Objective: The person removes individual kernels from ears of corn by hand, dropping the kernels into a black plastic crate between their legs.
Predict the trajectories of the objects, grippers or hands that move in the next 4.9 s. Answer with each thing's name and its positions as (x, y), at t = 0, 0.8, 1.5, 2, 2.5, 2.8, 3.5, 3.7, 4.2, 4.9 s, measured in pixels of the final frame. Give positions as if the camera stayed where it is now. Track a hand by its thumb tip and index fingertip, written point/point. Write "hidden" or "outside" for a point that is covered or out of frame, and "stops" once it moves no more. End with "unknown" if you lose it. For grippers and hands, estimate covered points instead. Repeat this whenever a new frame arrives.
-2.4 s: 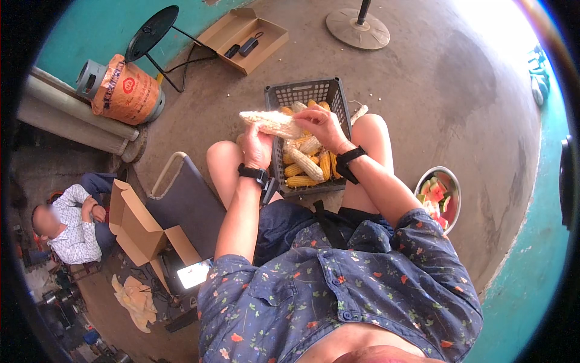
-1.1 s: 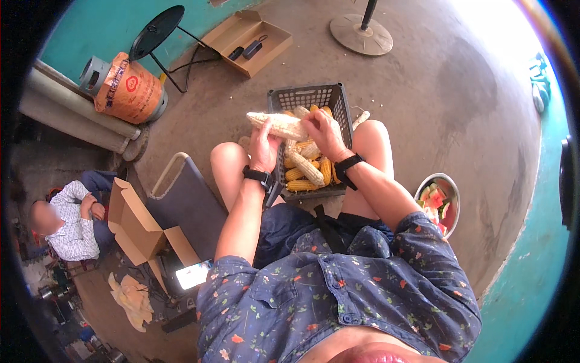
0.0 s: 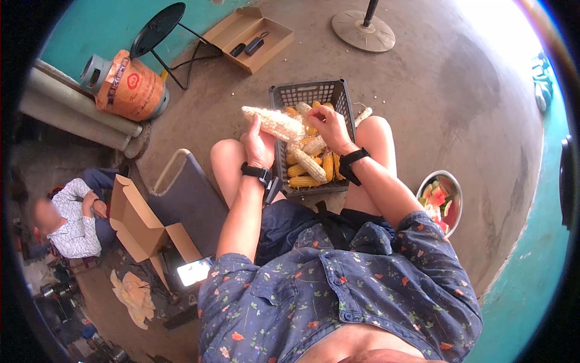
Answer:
white ear of corn: (274, 123) (287, 123) (284, 125) (278, 125) (280, 124) (283, 123) stops
left hand: (254, 111)/(268, 106) (288, 116)/(284, 112) (283, 115)/(281, 112) (265, 111)/(271, 109) (268, 111)/(276, 109) (280, 115)/(279, 110) (287, 117)/(282, 111) (286, 118)/(280, 110) (291, 120)/(284, 111) (288, 119)/(278, 111)
right hand: (311, 115)/(313, 114) (299, 127)/(306, 122) (303, 126)/(302, 121) (310, 113)/(314, 109) (306, 120)/(303, 115) (306, 121)/(307, 118) stops

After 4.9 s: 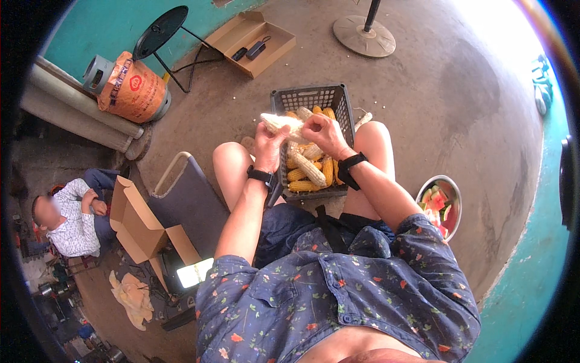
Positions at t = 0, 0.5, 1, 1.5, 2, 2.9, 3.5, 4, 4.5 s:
white ear of corn: (285, 127) (271, 131) (278, 128) (283, 127) (284, 129) (276, 128) (284, 128) stops
left hand: (289, 123)/(279, 115) (253, 118)/(259, 114) (263, 115)/(272, 113) (284, 120)/(281, 114) (287, 123)/(282, 117) (274, 118)/(271, 114) (287, 120)/(280, 116) (289, 122)/(280, 116) (278, 118)/(277, 115)
right hand: (306, 128)/(308, 125) (317, 115)/(320, 115) (311, 120)/(311, 115) (306, 125)/(306, 120) (305, 127)/(308, 124) (312, 121)/(315, 119) (303, 126)/(303, 119) (305, 127)/(308, 125) (306, 123)/(308, 122)

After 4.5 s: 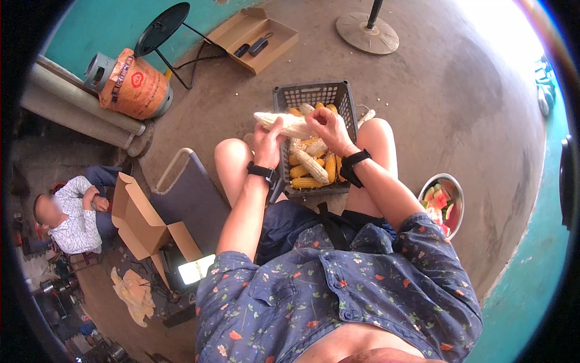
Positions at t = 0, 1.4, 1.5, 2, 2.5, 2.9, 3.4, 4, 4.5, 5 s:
left hand: (279, 115)/(279, 111) (289, 119)/(285, 113) (290, 118)/(284, 113) (292, 120)/(282, 114) (262, 113)/(264, 111) (258, 111)/(271, 104) (277, 113)/(276, 107) (291, 118)/(285, 109) (282, 115)/(281, 110) (260, 112)/(265, 109)
right hand: (308, 119)/(310, 119) (304, 126)/(308, 122) (306, 125)/(307, 121) (304, 126)/(308, 124) (317, 116)/(318, 113) (318, 114)/(316, 109) (309, 116)/(310, 111) (305, 125)/(308, 122) (309, 121)/(310, 119) (317, 108)/(322, 110)

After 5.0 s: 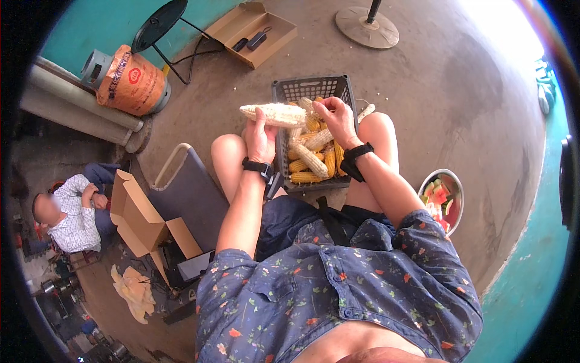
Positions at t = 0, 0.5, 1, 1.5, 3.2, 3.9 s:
white ear of corn: (274, 115) (281, 117) (286, 118) (287, 120) (285, 118) (290, 120)
left hand: (259, 106)/(264, 103) (275, 108)/(274, 103) (288, 112)/(284, 105) (289, 113)/(285, 106) (290, 111)/(284, 106) (298, 117)/(284, 108)
right hand: (316, 102)/(322, 104) (309, 111)/(310, 104) (305, 119)/(308, 116) (304, 121)/(307, 119) (302, 118)/(306, 115) (306, 121)/(309, 121)

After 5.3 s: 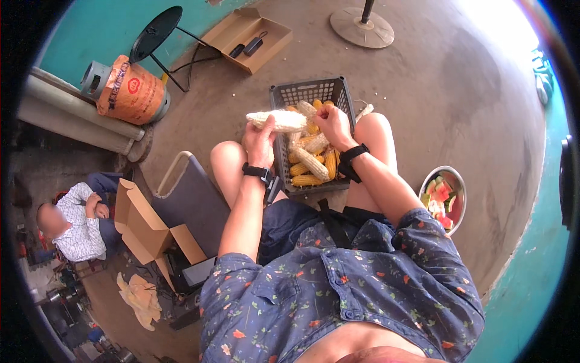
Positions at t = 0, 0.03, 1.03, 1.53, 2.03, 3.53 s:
left hand: (273, 115)/(267, 111) (273, 114)/(267, 111) (292, 118)/(282, 113) (286, 116)/(278, 111) (268, 112)/(266, 111) (282, 113)/(282, 111)
right hand: (317, 114)/(322, 113) (318, 114)/(322, 113) (302, 123)/(305, 123) (303, 124)/(304, 122) (320, 111)/(323, 106) (303, 123)/(308, 122)

